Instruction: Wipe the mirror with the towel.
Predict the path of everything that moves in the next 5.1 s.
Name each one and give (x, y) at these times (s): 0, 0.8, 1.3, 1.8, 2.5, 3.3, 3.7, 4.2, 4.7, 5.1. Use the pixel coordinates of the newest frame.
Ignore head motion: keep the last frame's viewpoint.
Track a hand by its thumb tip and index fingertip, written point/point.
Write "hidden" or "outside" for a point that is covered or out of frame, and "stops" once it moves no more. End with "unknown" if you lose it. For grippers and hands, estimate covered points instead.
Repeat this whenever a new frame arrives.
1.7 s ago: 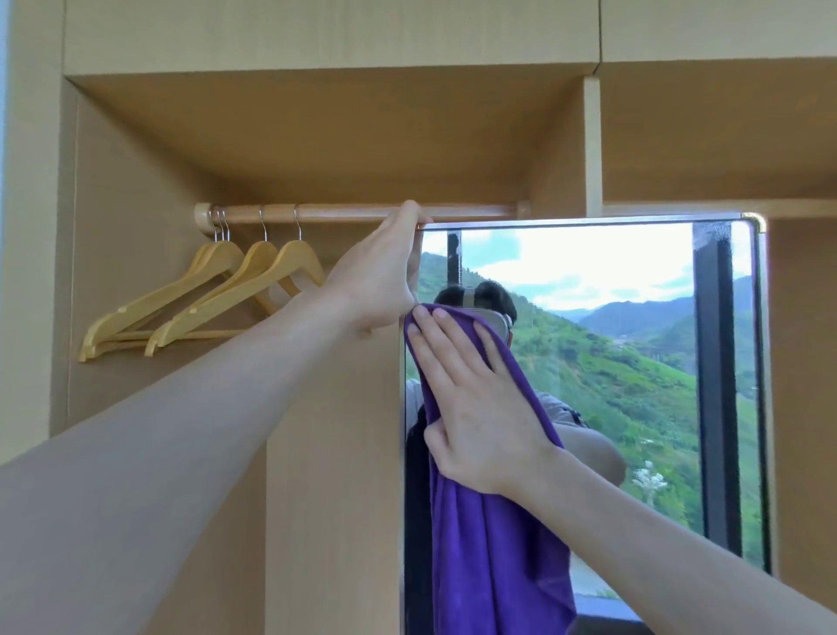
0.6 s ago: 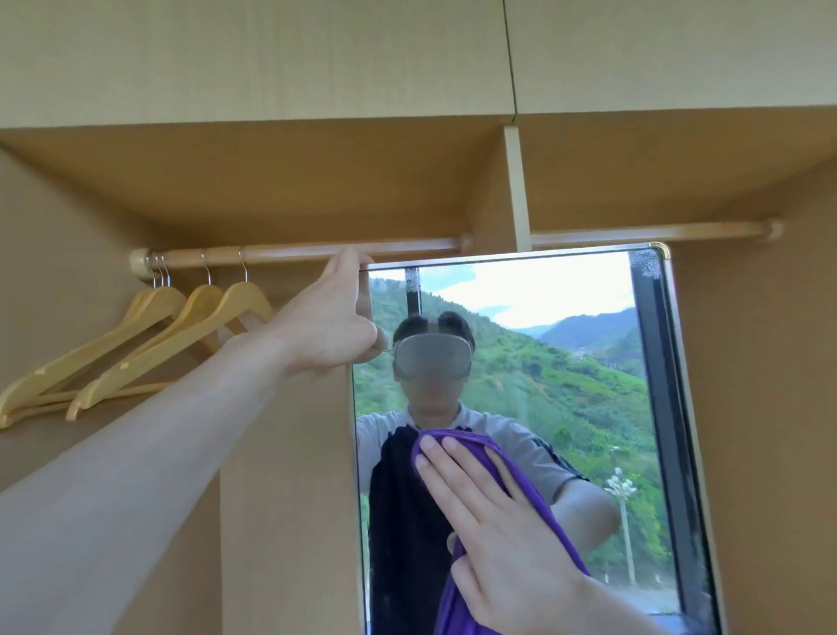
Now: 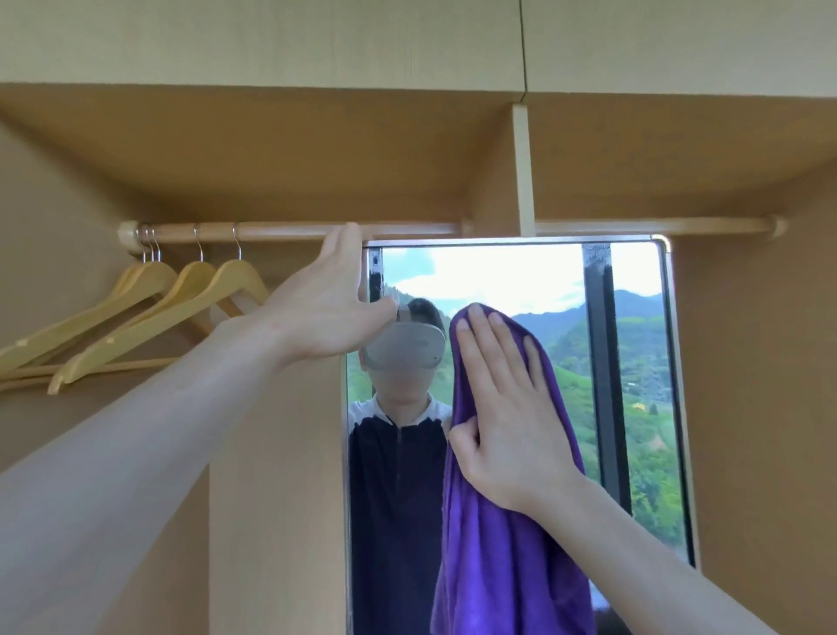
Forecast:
purple towel: (513, 498) (593, 525) (661, 455) (667, 497) (657, 560) (627, 414) (641, 434) (668, 533) (680, 603) outside
left hand: (393, 293)/(356, 271) (426, 305)/(376, 246) (580, 326)/(564, 232) (582, 328)/(553, 229) (587, 323)/(554, 230) (569, 320)/(551, 215) (581, 318)/(561, 228) (621, 335)/(622, 254) (635, 470)/(620, 349) (641, 466)/(625, 346)
right hand: (465, 417)/(464, 323) (543, 437)/(550, 347) (604, 353)/(598, 271) (609, 428)/(592, 339) (622, 605)/(583, 489) (555, 275)/(541, 245) (635, 279)/(641, 223) (656, 453)/(687, 394) (654, 471)/(669, 417) (673, 545)/(685, 486)

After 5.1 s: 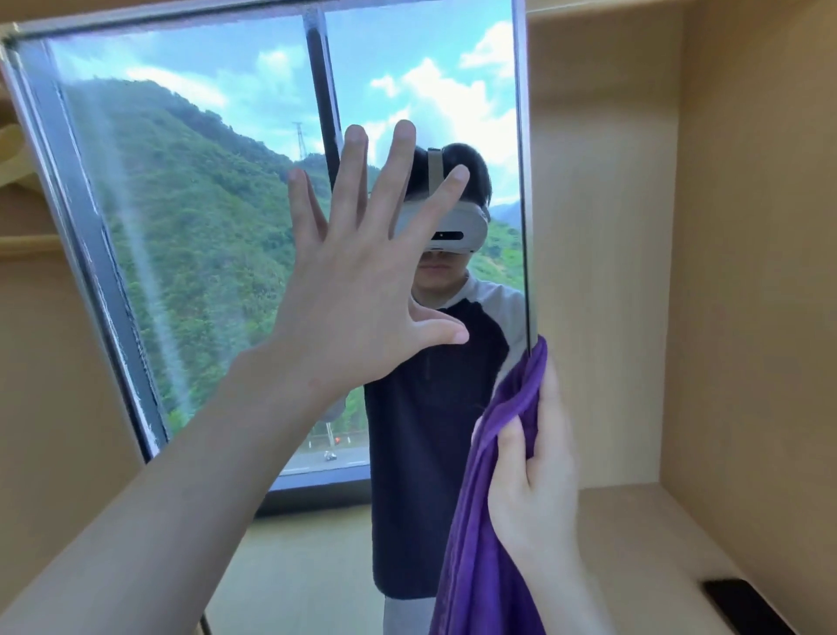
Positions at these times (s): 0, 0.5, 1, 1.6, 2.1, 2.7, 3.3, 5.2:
purple towel: (487, 511) (496, 521) (480, 525) (500, 441) (469, 444) (378, 453) (414, 439) (303, 471)
left hand: (474, 328)/(453, 165) (470, 329)/(452, 166) (471, 329)/(450, 164) (456, 307)/(452, 165) (412, 364)/(413, 293) (421, 419)/(342, 316) (455, 351)/(383, 252) (355, 397)/(305, 290)
right hand: (515, 415)/(541, 350) (527, 384)/(516, 344) (523, 425)/(519, 390) (492, 231)/(505, 229) (450, 312)/(518, 249) (468, 330)/(422, 257) (470, 328)/(469, 269) (370, 277)/(368, 188)

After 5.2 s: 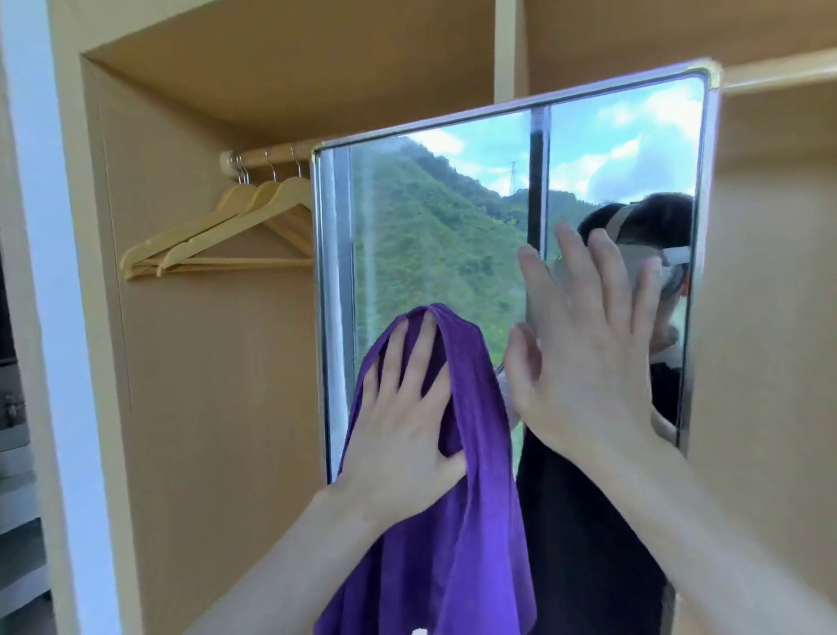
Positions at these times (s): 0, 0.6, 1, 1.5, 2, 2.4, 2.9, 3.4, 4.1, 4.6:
purple towel: (438, 484) (386, 406) (411, 421) (368, 403) (400, 515) (381, 492) (388, 591) (393, 598) (391, 596) (428, 631)
left hand: (488, 431)/(464, 332) (432, 333)/(408, 242) (446, 394)/(440, 306) (426, 330)/(409, 252) (425, 484)/(422, 414) (431, 429)/(423, 349) (430, 551)/(432, 470) (420, 557)/(418, 487) (423, 555)/(418, 489) (475, 596)/(490, 519)
right hand: (524, 330)/(534, 256) (446, 157)/(487, 124) (450, 156)/(482, 121) (450, 176)/(473, 111) (437, 276)/(444, 202) (445, 300)/(450, 226) (477, 383)/(480, 316) (493, 400)/(490, 333) (494, 399)/(496, 332) (514, 426)/(504, 366)

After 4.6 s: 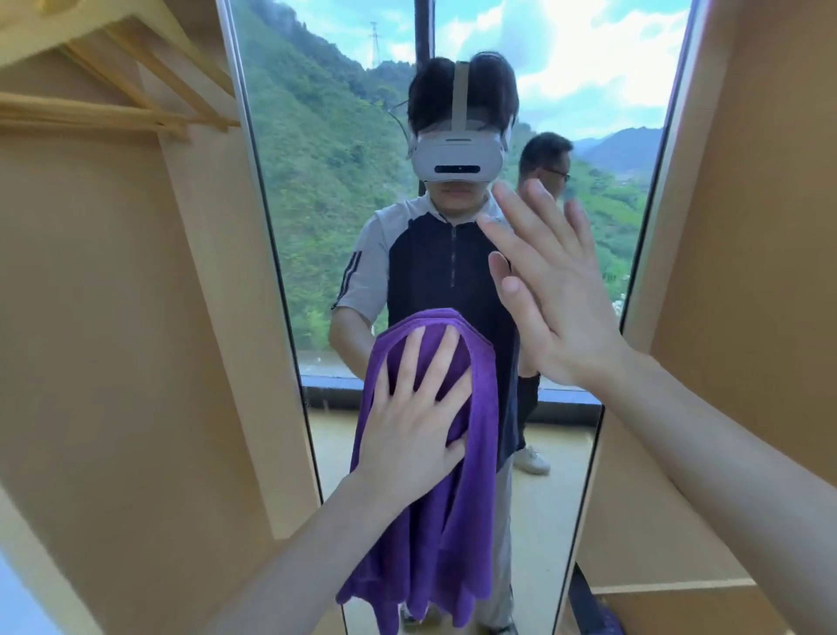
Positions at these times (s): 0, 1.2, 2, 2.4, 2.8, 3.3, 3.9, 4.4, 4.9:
purple towel: (429, 465) (543, 474) (375, 471) (347, 561) (407, 501) (381, 503) (384, 583) (373, 603) (481, 506)
left hand: (461, 428)/(467, 365) (514, 487)/(541, 421) unknown
right hand: (512, 267)/(494, 211) (539, 463)/(546, 408) (358, 461)/(335, 405) (376, 562)/(363, 513) (396, 462)/(403, 413) (363, 476)/(358, 436) (397, 567)/(380, 520) (391, 590)/(376, 556) (449, 499)/(441, 450)

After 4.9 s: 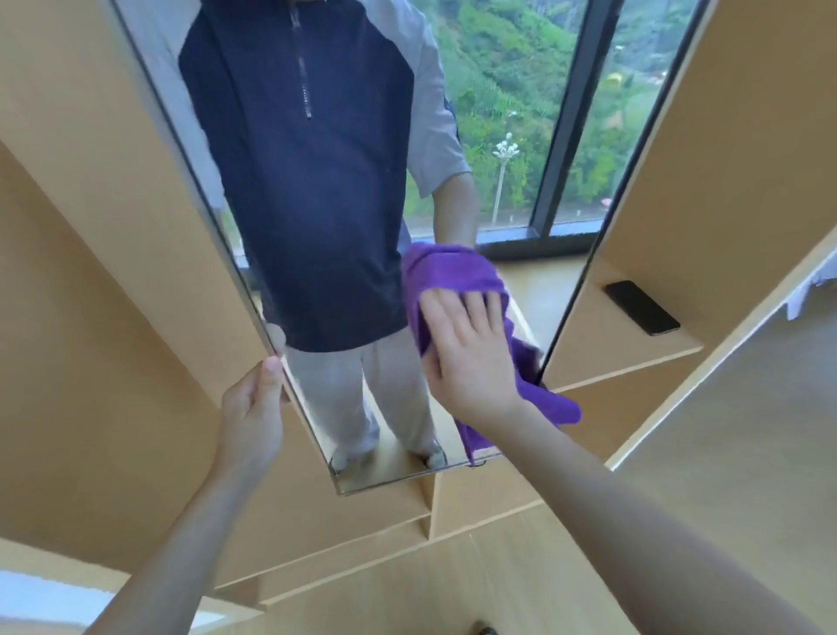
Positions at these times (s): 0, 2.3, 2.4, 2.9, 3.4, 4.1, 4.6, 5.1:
purple towel: (477, 340) (404, 465) (361, 482) (329, 440) (308, 477) (357, 469) (330, 500) (339, 484)
left hand: (270, 354)/(302, 365) (313, 401)/(330, 431) (314, 399)/(320, 434) (315, 415)/(331, 427) (311, 444)/(324, 433) (323, 454)/(322, 449) (301, 459)/(329, 434) (316, 446)/(325, 437)
right hand: (439, 341)/(425, 290) (409, 428)/(409, 423) (380, 434)/(368, 430) (346, 410)/(326, 418) (326, 454)/(313, 454) (335, 491)/(343, 484) (332, 440)/(333, 462) (324, 465)/(326, 476)

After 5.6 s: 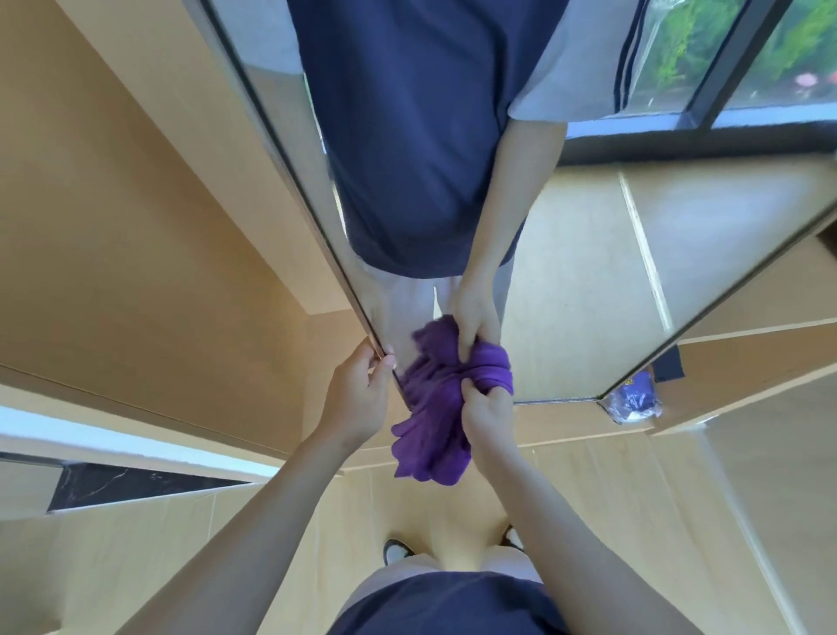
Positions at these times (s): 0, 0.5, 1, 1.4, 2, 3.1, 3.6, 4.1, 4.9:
purple towel: (442, 419) (588, 398) (481, 428) (400, 425) (537, 414) (591, 402) (505, 421) (419, 439) (402, 398)
left hand: (387, 357)/(394, 365) (388, 373)/(398, 380) (390, 368)/(404, 373) (380, 372)/(401, 369) (377, 357)/(379, 346) (378, 384)/(379, 367) (380, 382)/(386, 371) (385, 372)/(390, 375) (376, 386)/(387, 349)
right hand: (467, 382)/(457, 391) (611, 369)/(605, 369) (477, 408)/(472, 407) (412, 416)/(406, 418) (549, 408)/(531, 391) (606, 389)/(604, 385) unknown

